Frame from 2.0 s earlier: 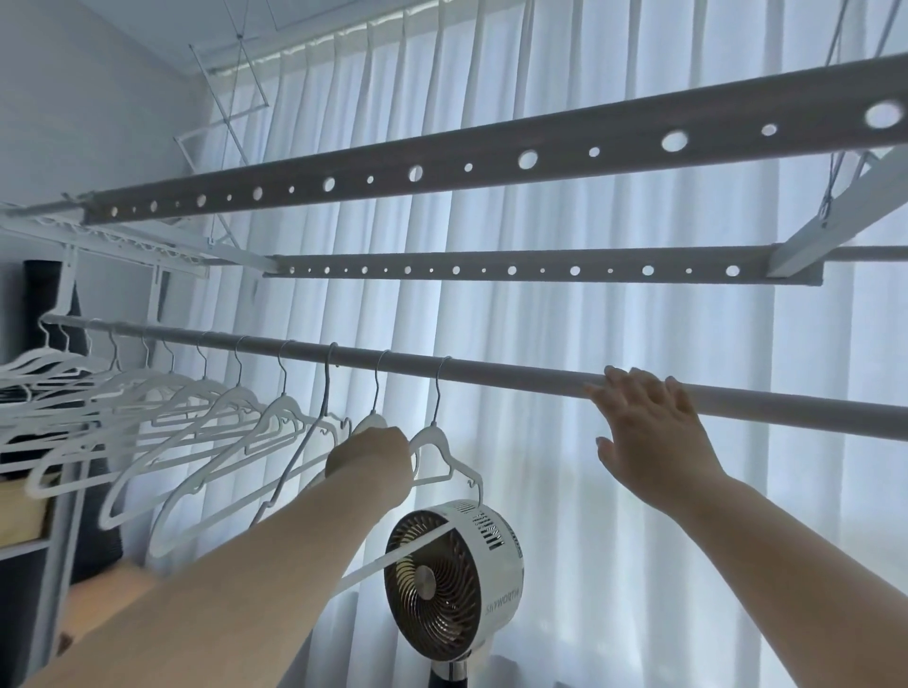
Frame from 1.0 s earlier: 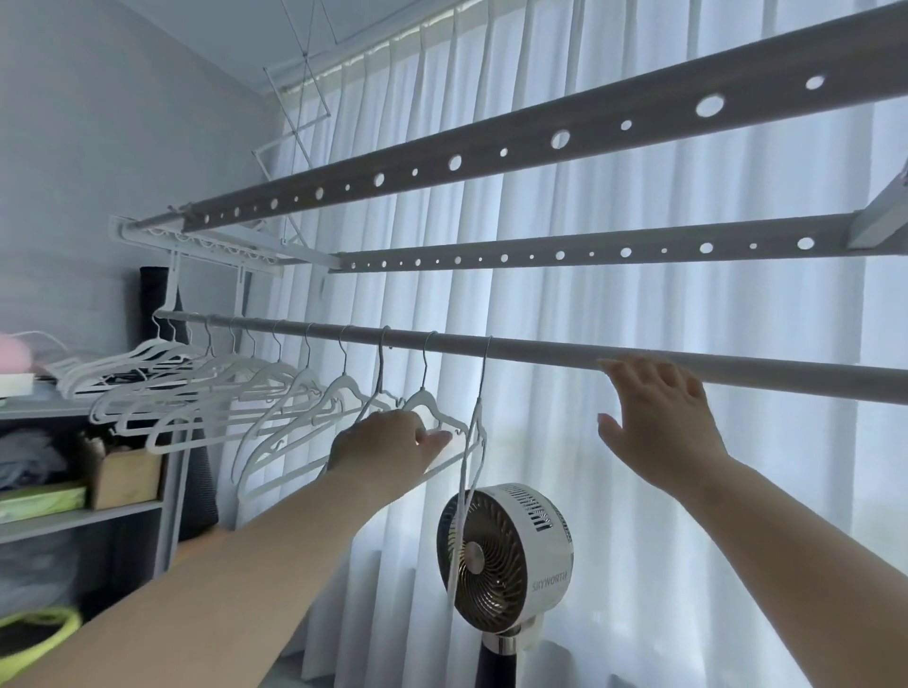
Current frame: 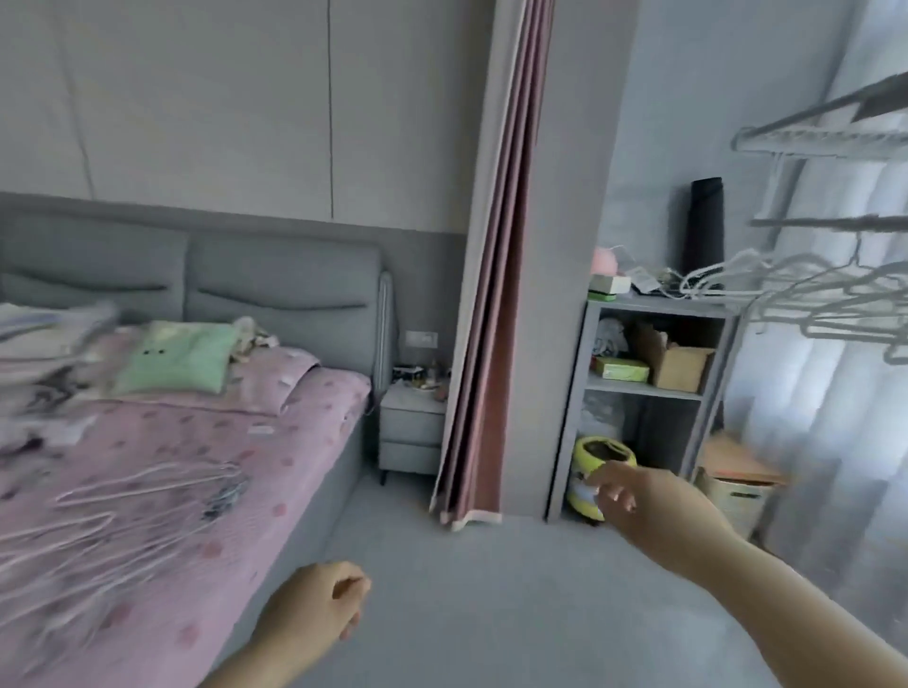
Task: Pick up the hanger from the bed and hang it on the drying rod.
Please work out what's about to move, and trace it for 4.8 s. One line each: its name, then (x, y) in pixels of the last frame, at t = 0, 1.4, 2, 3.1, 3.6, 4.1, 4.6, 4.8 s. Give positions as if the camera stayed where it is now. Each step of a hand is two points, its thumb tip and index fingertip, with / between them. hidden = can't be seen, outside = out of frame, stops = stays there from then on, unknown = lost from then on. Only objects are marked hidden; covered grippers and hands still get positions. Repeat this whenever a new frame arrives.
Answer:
silver metal hanger: hidden (49, 587) (33, 574) (33, 537) (62, 562) (66, 583) (51, 547) (61, 494)
left hand: (363, 582)/(363, 611) (22, 681)/(15, 670) outside outside outside outside outside outside
right hand: (597, 485)/(575, 472) (110, 591)/(110, 577) (99, 566)/(101, 574) (74, 490)/(93, 501) (101, 511)/(113, 510) (104, 532)/(113, 529) (88, 508)/(101, 521) (115, 464)/(109, 477)

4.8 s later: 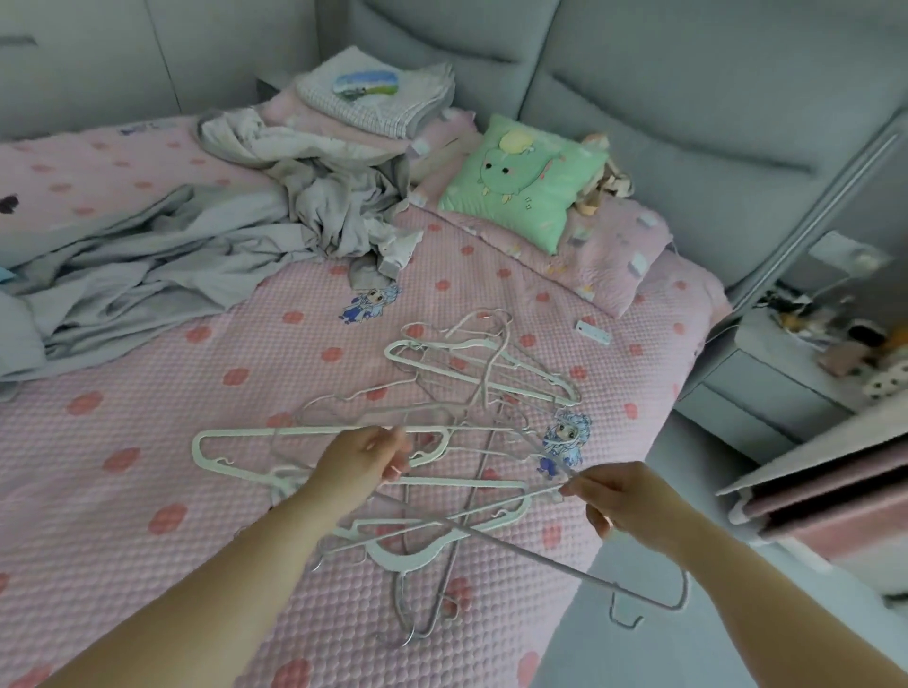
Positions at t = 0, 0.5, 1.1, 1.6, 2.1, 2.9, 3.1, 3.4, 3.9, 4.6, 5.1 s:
silver metal hanger: (475, 478) outside hidden hidden hidden hidden hidden hidden hidden hidden hidden
left hand: (400, 423)/(412, 453) outside unknown
right hand: (565, 480)/(560, 511) outside unknown

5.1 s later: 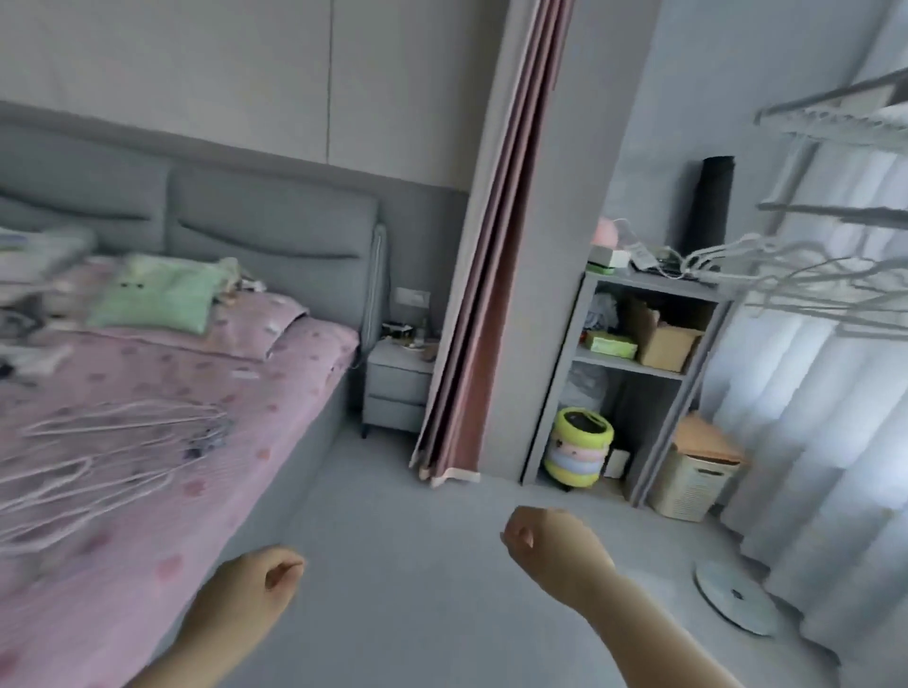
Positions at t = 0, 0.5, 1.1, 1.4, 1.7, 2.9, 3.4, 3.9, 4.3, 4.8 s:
white plastic hanger: (36, 482) (36, 482) (36, 482) (36, 482) outside (123, 373) (324, 354) outside hidden hidden
left hand: (301, 577)/(308, 585) outside outside outside outside (95, 358)/(103, 371) (311, 309)/(306, 312) (880, 620)/(797, 673) unknown
right hand: (502, 522)/(508, 536) (185, 520)/(174, 525) (75, 524)/(73, 509) (28, 499)/(24, 485) (11, 497)/outside (126, 372)/(130, 378) (309, 357)/(322, 359) outside unknown

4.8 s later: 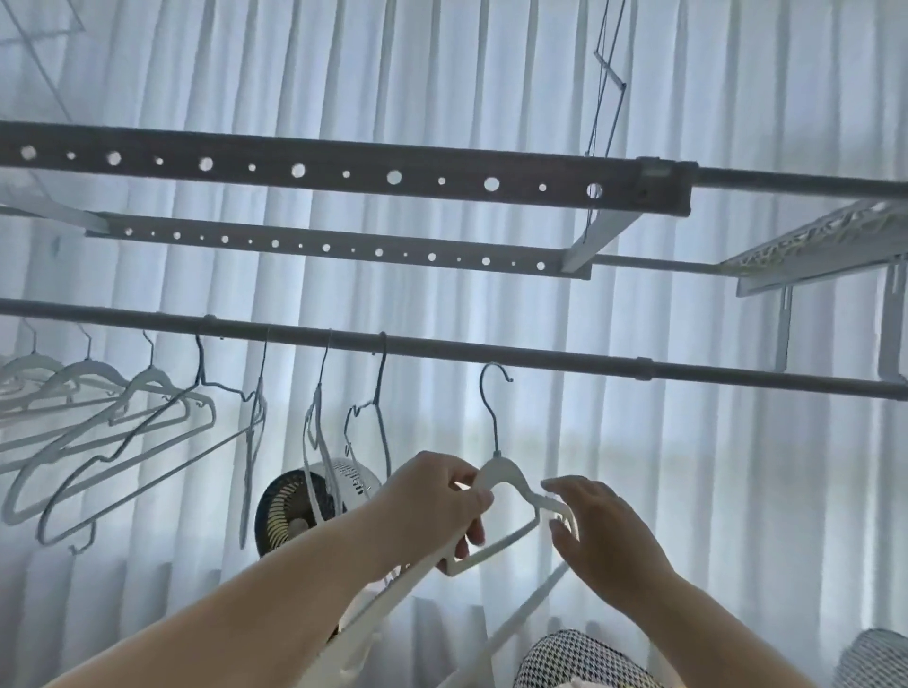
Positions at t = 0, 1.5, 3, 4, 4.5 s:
white plastic hanger: (480, 553) (458, 472) hidden hidden hidden
left hand: (487, 482)/(497, 496) (437, 415)/(437, 423) unknown
right hand: (545, 503)/(528, 459) (535, 394)/(526, 365) unknown

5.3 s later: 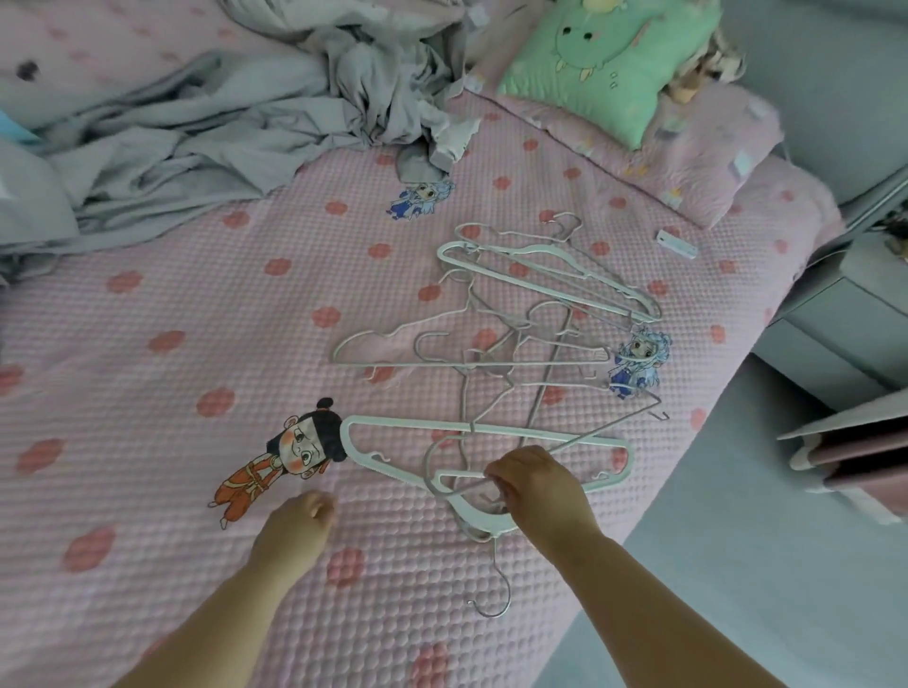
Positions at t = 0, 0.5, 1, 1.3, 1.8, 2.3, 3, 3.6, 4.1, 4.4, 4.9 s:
silver metal hanger: (532, 421) (545, 470) (428, 558) (426, 549) (441, 547) (436, 563) outside hidden hidden hidden hidden
white plastic hanger: (482, 465) (482, 465) (482, 465) (488, 475) (484, 486) stops
left hand: (335, 491)/(334, 486) (461, 485)/(473, 491) (308, 541)/(321, 552) (326, 542)/(304, 572) (349, 534)/(340, 545) (315, 529)/(298, 550) outside unknown
right hand: (496, 504)/(486, 509) (532, 593)/(511, 560) (530, 530)/(504, 498) (500, 441)/(477, 408) (498, 479)/(481, 472) (496, 404)/(490, 418) unknown

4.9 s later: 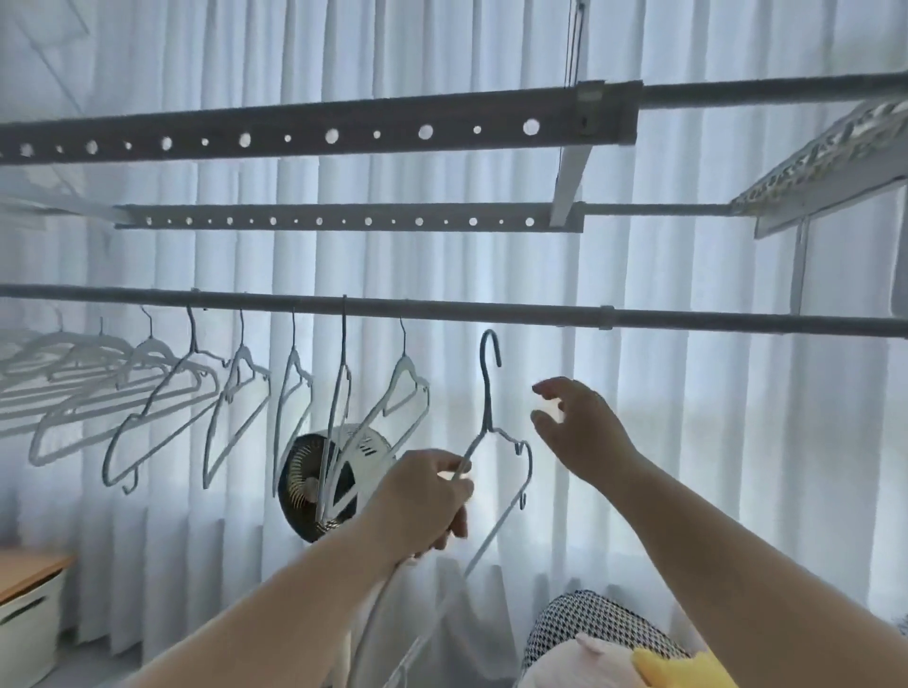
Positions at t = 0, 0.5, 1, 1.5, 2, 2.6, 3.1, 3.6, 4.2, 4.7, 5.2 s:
silver metal hanger: (468, 518) (472, 429) (495, 441) (502, 448) (484, 450) hidden hidden hidden hidden hidden hidden
left hand: (464, 476)/(474, 462) (460, 384)/(473, 386) (473, 402)/(490, 408) (477, 408)/(494, 410) (434, 386)/(416, 379) unknown
right hand: (533, 407)/(527, 382) (569, 338)/(565, 297) (565, 347)/(558, 301) (563, 351)/(553, 315) (525, 357)/(508, 334) unknown

